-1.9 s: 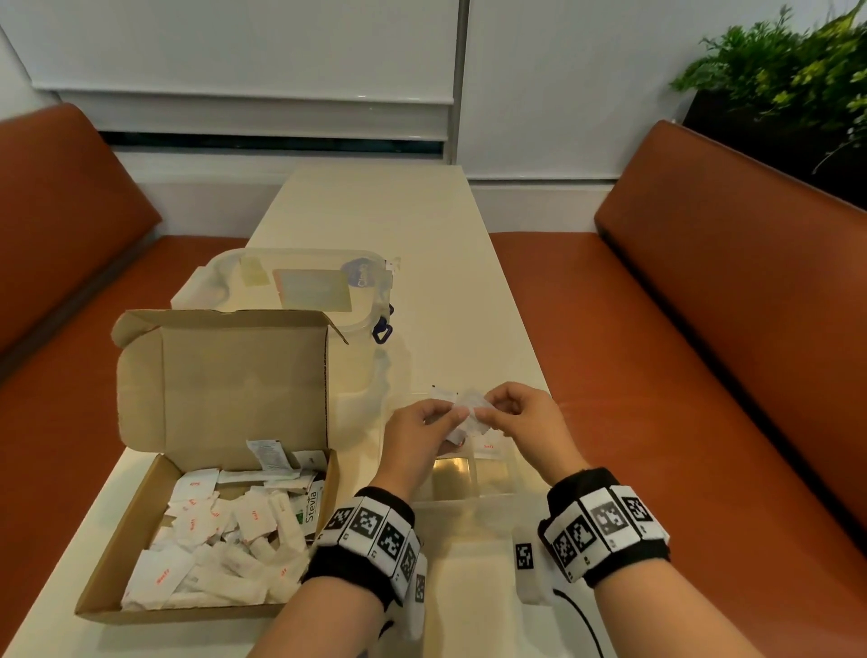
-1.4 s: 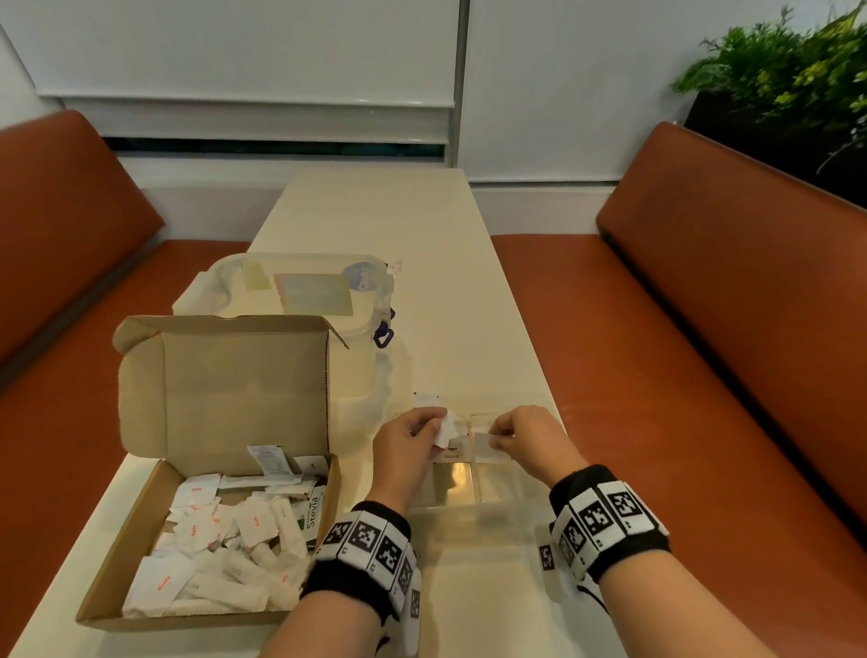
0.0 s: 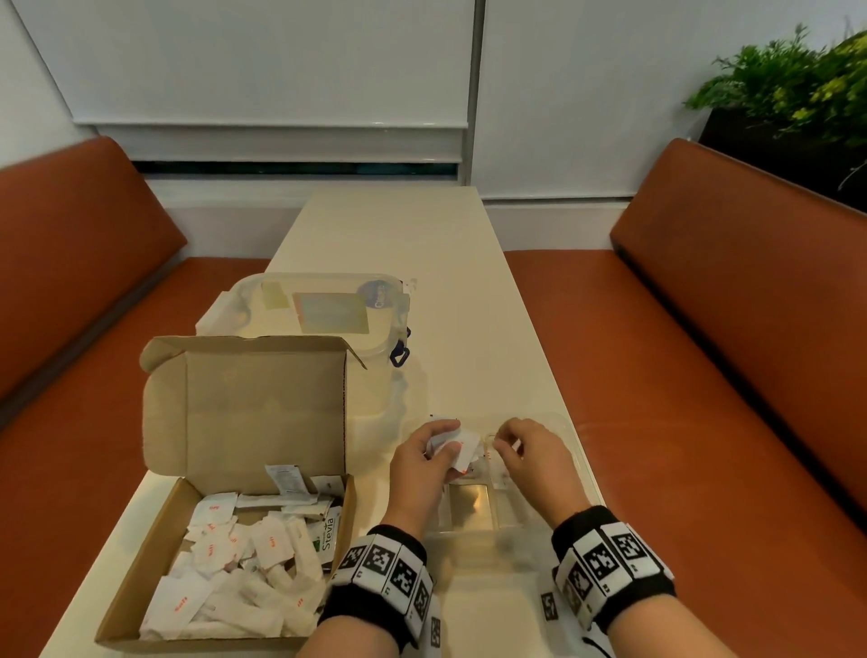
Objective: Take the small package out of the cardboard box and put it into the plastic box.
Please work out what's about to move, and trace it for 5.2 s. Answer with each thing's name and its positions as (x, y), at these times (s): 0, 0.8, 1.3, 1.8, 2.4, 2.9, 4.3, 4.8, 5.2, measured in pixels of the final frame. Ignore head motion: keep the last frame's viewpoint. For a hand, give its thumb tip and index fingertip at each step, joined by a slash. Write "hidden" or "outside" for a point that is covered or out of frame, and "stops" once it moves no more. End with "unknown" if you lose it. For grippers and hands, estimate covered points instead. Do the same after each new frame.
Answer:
small stack of white packets: (457, 445) (458, 429) (467, 428) (453, 433) (452, 436) (460, 445) (441, 449) stops
white salt packet: hidden (487, 435) (495, 437) (504, 469) (501, 468) (501, 469) hidden hidden hidden
left hand: (457, 444)/(462, 424) (471, 431)/(473, 423) (484, 440)/(485, 436) (449, 440)/(462, 425) (447, 444)/(464, 428) (457, 448)/(464, 422) (434, 442)/(443, 420) (440, 444)/(446, 417) (455, 444)/(448, 421)
right hand: (494, 438)/(494, 443) (502, 433)/(508, 437) (502, 433)/(505, 433) (504, 459)/(502, 463) (508, 470)/(508, 461) (501, 459)/(507, 457) (512, 458)/(503, 459) (509, 473)/(513, 473) (473, 440)/(480, 449)

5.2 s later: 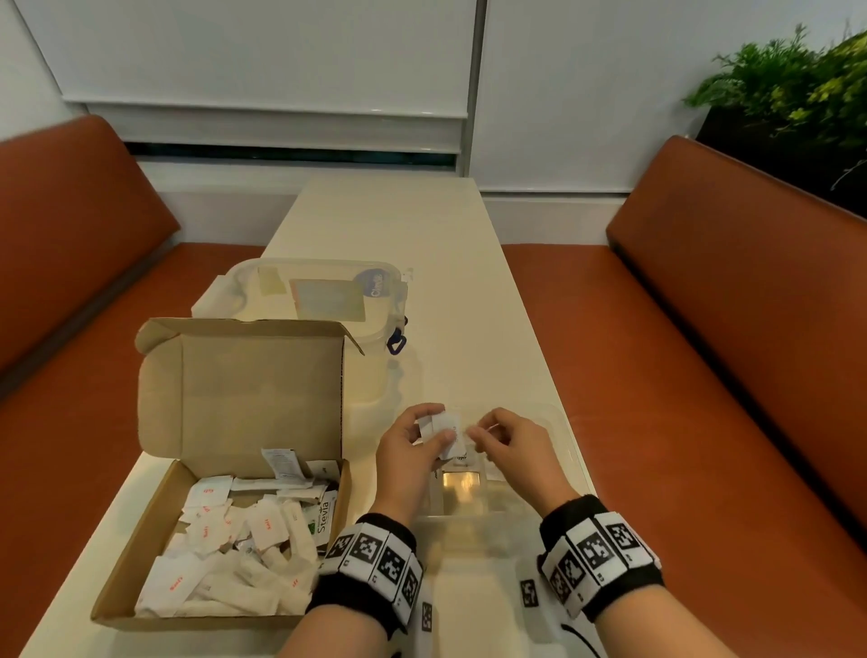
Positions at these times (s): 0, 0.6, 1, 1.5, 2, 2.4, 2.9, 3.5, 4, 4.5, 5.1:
small stack of white packets: (442, 431) (439, 435) (430, 430) (422, 428) (425, 424) (448, 425) (456, 456) (452, 452) hidden hidden hidden
white pepper packet: hidden (464, 426) (458, 441) (454, 453) (452, 454) (459, 460) hidden hidden hidden hidden hidden
left hand: (450, 431)/(444, 408) (442, 422)/(447, 416) (421, 419)/(431, 404) (410, 422)/(421, 401) (417, 423)/(408, 383) (441, 433)/(434, 408) (402, 440)/(413, 400) (387, 451)/(399, 398) (344, 428)/(355, 416) (213, 543)/(211, 497) (195, 605)/(223, 543)
right hand: (468, 427)/(475, 436) (460, 435)/(464, 430) (462, 433)/(463, 435) (457, 447)/(465, 434) (454, 429)/(458, 425) (455, 418)/(453, 422) (459, 443)/(467, 443) (457, 451)/(456, 442) (352, 461)/(355, 466) (259, 539)/(257, 525) (277, 534)/(282, 528)

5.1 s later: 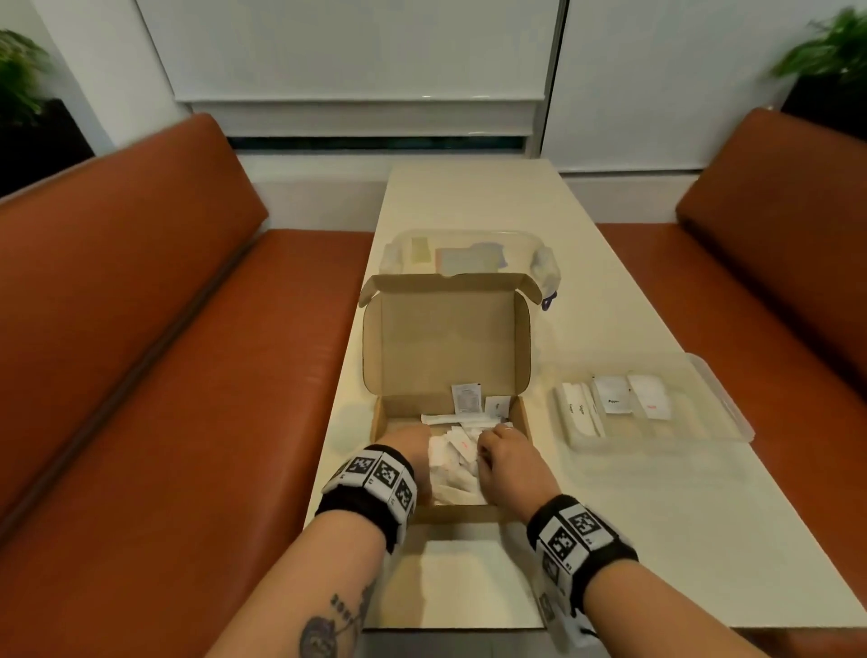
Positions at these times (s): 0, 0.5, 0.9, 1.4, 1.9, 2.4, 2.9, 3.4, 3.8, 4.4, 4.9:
handful of white packets: hidden hidden (449, 443) (425, 403) (455, 399) (539, 378) (608, 370) (616, 375) (620, 386) (598, 366) (572, 355)
white pepper packet: hidden hidden hidden hidden hidden hidden hidden (635, 370) (649, 374) (621, 355) (610, 391)
left hand: (425, 501)/(428, 459) (430, 495)/(434, 450) (437, 490)/(433, 459) (430, 421)/(404, 389) (473, 400)/(470, 389) (551, 374)/(545, 357) (617, 370)/(606, 339) (623, 377)/(614, 339) (624, 382)/(629, 356) (608, 353)/(610, 356) (569, 351)/(571, 338)
right hand: (481, 449)/(477, 448) (482, 448)/(477, 448) (482, 447)/(477, 447) (486, 423)/(477, 417) (477, 392)/(469, 374) (559, 373)/(558, 357) (626, 364)/(622, 352) (645, 369)/(646, 360) (652, 375)/(659, 374) (623, 347)/(618, 343) (610, 388)/(610, 391)

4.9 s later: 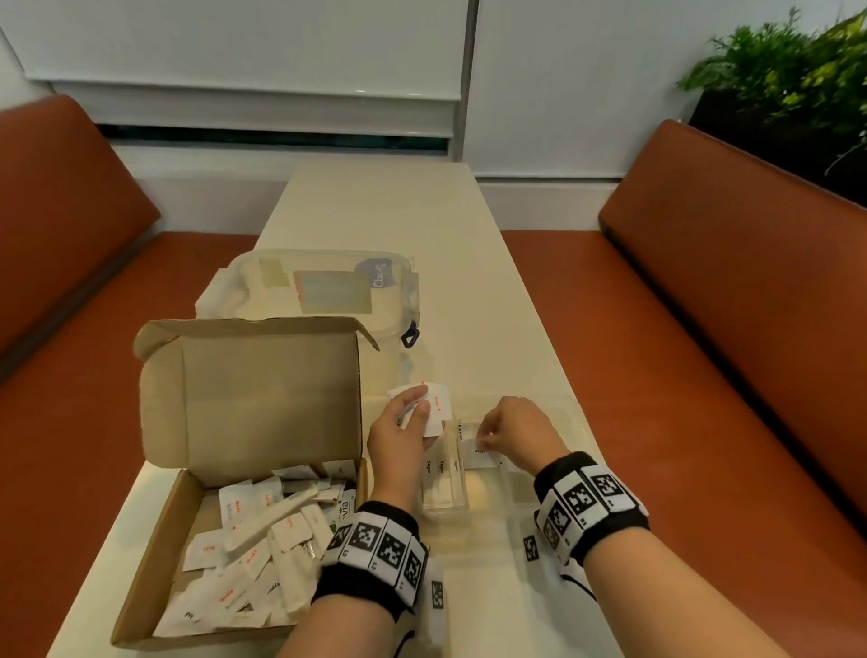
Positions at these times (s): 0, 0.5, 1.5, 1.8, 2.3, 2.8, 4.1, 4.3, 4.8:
handful of white packets: (425, 407) (427, 411) (445, 425) (453, 428) (456, 421) (458, 420) stops
white salt packet: hidden hidden (474, 416) (477, 418) (514, 452) (512, 454) (518, 457) stops
left hand: (422, 402)/(426, 386) (426, 406)/(430, 390) (448, 416)/(456, 390) (463, 416)/(470, 409) (456, 411)/(460, 392) (459, 412)/(465, 393) (486, 416)/(485, 419) stops
right hand: (476, 440)/(477, 442) (487, 448)/(486, 448) (482, 404)/(478, 405) (474, 407)/(476, 404) (515, 454)/(518, 450) (531, 459)/(527, 456) (487, 423)/(505, 433) (487, 416)/(490, 412) (496, 403)/(498, 395)

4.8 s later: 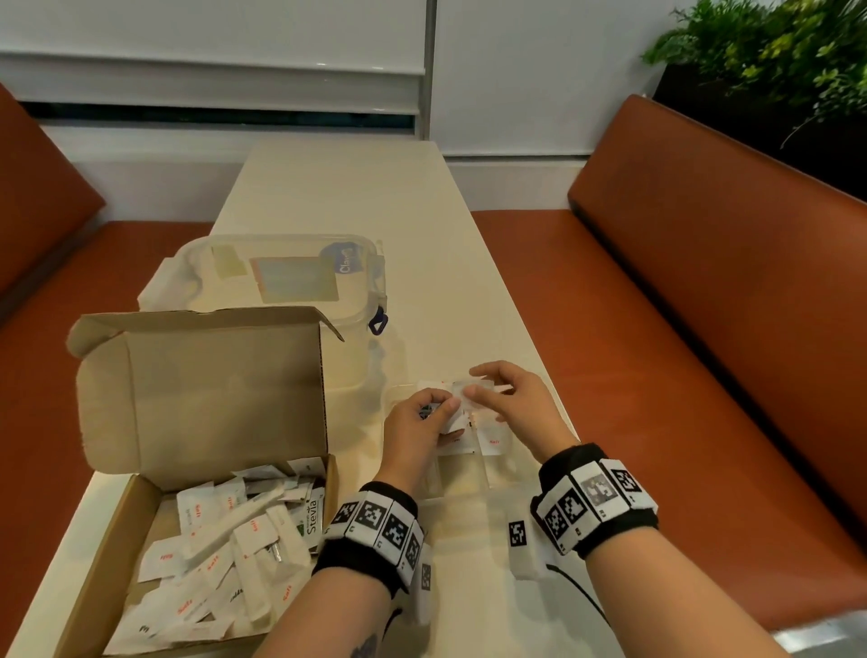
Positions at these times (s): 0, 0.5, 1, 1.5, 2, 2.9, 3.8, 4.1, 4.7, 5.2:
handful of white packets: (436, 410) (438, 400) (442, 402) (445, 404) (451, 408) (453, 420) (448, 407) (448, 408) (449, 409) (425, 392)
white salt packet: (462, 402) (486, 408) (489, 436) (489, 438) (487, 438) (491, 439) hidden hidden hidden hidden
white salt packet: hidden hidden hidden hidden hidden (474, 397) (488, 434) stops
left hand: (456, 398)/(460, 403) (443, 393)/(453, 388) (446, 395)/(457, 387) (440, 399)/(459, 392) (448, 412)/(460, 381) (464, 406)/(470, 400) (452, 400)/(461, 390) (449, 398)/(461, 389) (443, 409)/(465, 394) (429, 398)/(437, 372)
right hand: (469, 387)/(471, 378) (492, 395)/(491, 399) (489, 432)/(486, 423) (492, 437)/(488, 422) (490, 438)/(492, 422) (480, 386)/(482, 382) (487, 439)/(489, 438) (492, 442)/(498, 437) (493, 440)/(503, 435) (448, 412)/(459, 402)

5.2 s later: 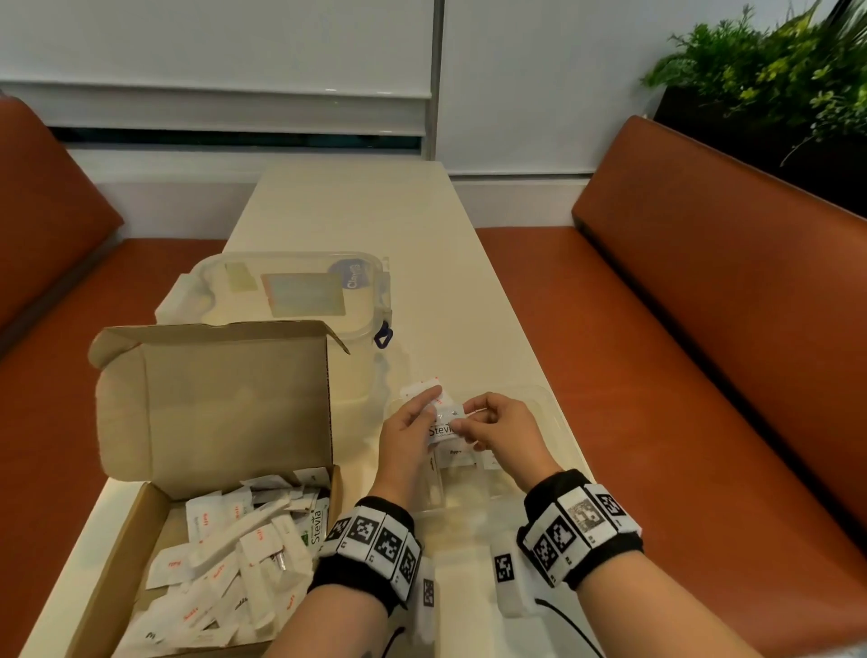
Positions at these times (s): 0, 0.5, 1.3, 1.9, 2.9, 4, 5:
handful of white packets: (428, 404) (443, 409) (439, 406) (447, 412) (421, 404) (430, 413) (434, 416)
Stevia packet: (446, 425) (477, 424) (522, 429) (520, 428) hidden hidden hidden
left hand: (432, 410)/(440, 385) (457, 416)/(463, 395) (437, 410)/(448, 386) (444, 416)/(457, 386) (419, 409)/(414, 366) (435, 409)/(451, 401) (434, 417)/(453, 403)
right hand: (451, 425)/(461, 414) (476, 417)/(473, 408) (533, 428)/(521, 429) (531, 423)/(515, 421) (495, 429)/(500, 434) (502, 430)/(500, 433) (507, 459)/(515, 457)

